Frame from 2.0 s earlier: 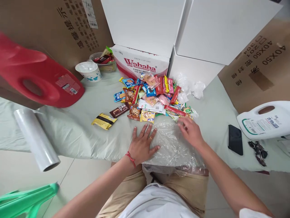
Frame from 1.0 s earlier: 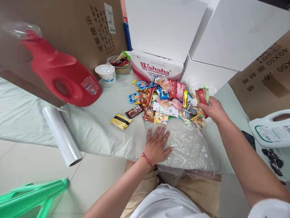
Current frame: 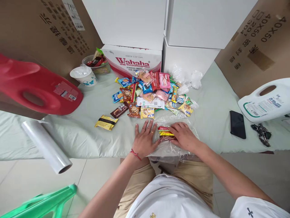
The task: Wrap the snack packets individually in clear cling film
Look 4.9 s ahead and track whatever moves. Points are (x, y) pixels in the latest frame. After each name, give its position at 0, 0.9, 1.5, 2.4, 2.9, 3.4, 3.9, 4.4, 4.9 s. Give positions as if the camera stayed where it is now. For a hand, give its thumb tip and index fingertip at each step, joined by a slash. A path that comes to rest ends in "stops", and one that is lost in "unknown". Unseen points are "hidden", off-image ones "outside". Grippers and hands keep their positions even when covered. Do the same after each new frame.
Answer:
clear cling film sheet: (174, 142) (179, 139) (176, 143) (176, 141) (173, 142) (176, 145) (165, 136) (167, 132) (165, 132)
bunch of red and green snack sticks: (166, 134) (171, 132) (171, 132) (171, 132) (171, 132) (173, 132) (169, 131) (169, 130) (161, 130)
yellow snack stick: (174, 93) (174, 92) (174, 139) (174, 139) (174, 139) (178, 138) (169, 137) (169, 135) (160, 134)
left hand: (160, 138)/(157, 124) (155, 134)/(158, 124) (151, 131)/(149, 121) (151, 128)/(154, 130) (161, 155)/(171, 150) (170, 144)/(179, 142) (159, 143)/(158, 127) (153, 130)/(149, 124) (153, 129)/(152, 130)
right hand: (170, 141)/(167, 128) (177, 97)/(178, 94) (175, 127)/(172, 121) (182, 121)/(180, 123) (187, 144)/(179, 144) (189, 152)/(184, 152) (177, 127)/(175, 129) (179, 130)/(178, 131) (165, 133)/(159, 129)

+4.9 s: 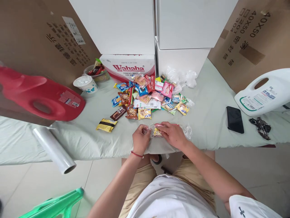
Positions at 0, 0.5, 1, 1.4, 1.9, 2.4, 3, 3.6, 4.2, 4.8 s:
clear cling film sheet: (161, 131) (168, 130) (176, 131) (174, 130) (161, 125) (173, 128) (170, 129) (167, 130) (155, 138) (163, 139)
bunch of red and green snack sticks: (158, 129) (168, 128) (171, 129) (171, 129) (161, 125) (173, 128) (170, 129) (167, 130) (156, 137) (164, 139)
yellow snack stick: (157, 133) (171, 132) (173, 132) (173, 132) hidden hidden hidden hidden hidden hidden
left hand: (149, 129)/(148, 130) (168, 136)/(169, 129) (169, 135)/(168, 129) (169, 135)/(168, 129) (167, 137)/(168, 126) (167, 131)/(173, 129) (169, 134)/(171, 124) (167, 135)/(167, 124) (154, 131)/(157, 122) (164, 126)/(162, 124)
right hand: (161, 132)/(155, 128) (176, 126)/(170, 121) (189, 123)/(190, 123) (184, 125)/(187, 126) (163, 126)/(162, 127) (160, 141)/(158, 133) (171, 134)/(168, 122) (169, 136)/(166, 125) (163, 136)/(159, 150) (167, 143)/(165, 141)

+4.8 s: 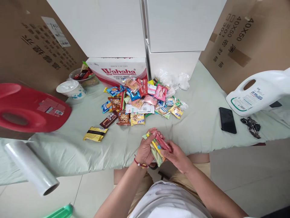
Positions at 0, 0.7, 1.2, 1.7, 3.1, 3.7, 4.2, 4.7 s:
clear cling film sheet: (157, 147) (199, 80) stops
bunch of red and green snack sticks: (158, 147) (199, 80) stops
crumpled clear cling film piece: (171, 92) (171, 92) (171, 91) (166, 117) (159, 132) (171, 137) (172, 135) (165, 145)
left hand: (157, 133)/(156, 131) (146, 141)/(144, 137) (142, 152)/(131, 163) (145, 144)/(145, 151) (140, 138)/(139, 143) (162, 137)/(166, 142) (165, 139)/(165, 140) (151, 135)/(152, 140)
right hand: (161, 151)/(159, 148) (219, 76)/(212, 84) (177, 93)/(172, 88) (165, 119)/(166, 119) (172, 135)/(172, 134) (170, 148)/(163, 149) (170, 140)/(169, 139) (183, 132)/(177, 135)

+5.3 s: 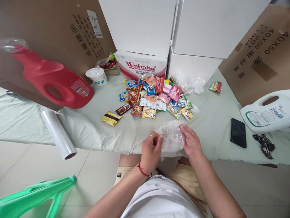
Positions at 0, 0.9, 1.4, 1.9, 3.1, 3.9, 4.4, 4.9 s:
crumpled clear cling film piece: (171, 137) (168, 128) (172, 131) (177, 137) (172, 142) (198, 191) hidden hidden
left hand: (163, 135)/(161, 140) (149, 130)/(146, 133) (170, 137)/(169, 141) (167, 132)/(166, 137) (144, 136)/(144, 131) (202, 189)/(205, 179) (160, 167)/(162, 164) (170, 157)/(167, 168)
right hand: (180, 127)/(180, 127) (189, 135)/(191, 137) (191, 132)/(192, 134) (178, 135)/(179, 136) (147, 138)/(147, 126) (199, 182)/(194, 170) unknown

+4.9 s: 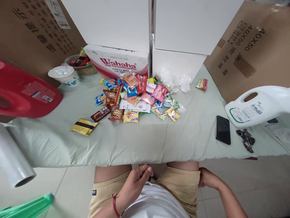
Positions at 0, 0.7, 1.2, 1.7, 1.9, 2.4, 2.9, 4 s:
small crumpled cling film piece: (181, 109) (187, 118) (164, 143) (158, 151) (153, 158) (156, 152) (160, 150) (152, 142)
left hand: (153, 167)/(151, 179) (138, 174)/(137, 181) (156, 148)/(151, 151) (145, 153)/(138, 154) (151, 154)/(144, 157) (135, 136)/(141, 139) (149, 138)/(147, 143) (119, 138)/(116, 142)
right hand: (194, 172)/(197, 175) (192, 118)/(193, 120) (174, 143)/(175, 143) (175, 142)/(175, 143) (163, 156)/(159, 148) (170, 155)/(161, 157) (181, 158)/(171, 159) (177, 137)/(180, 134)

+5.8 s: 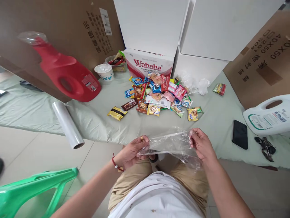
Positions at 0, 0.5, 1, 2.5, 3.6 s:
small crumpled cling film piece: (172, 147) (168, 133) (164, 132) (176, 139) (171, 142)
left hand: (150, 141)/(147, 144) (160, 119)/(160, 111) (157, 153)/(157, 157) (160, 156)/(163, 128) (159, 142)/(163, 129)
right hand: (190, 130)/(192, 134) (180, 120)/(182, 123) (183, 117)/(186, 119) (203, 137)/(201, 141) (200, 108)/(203, 108)

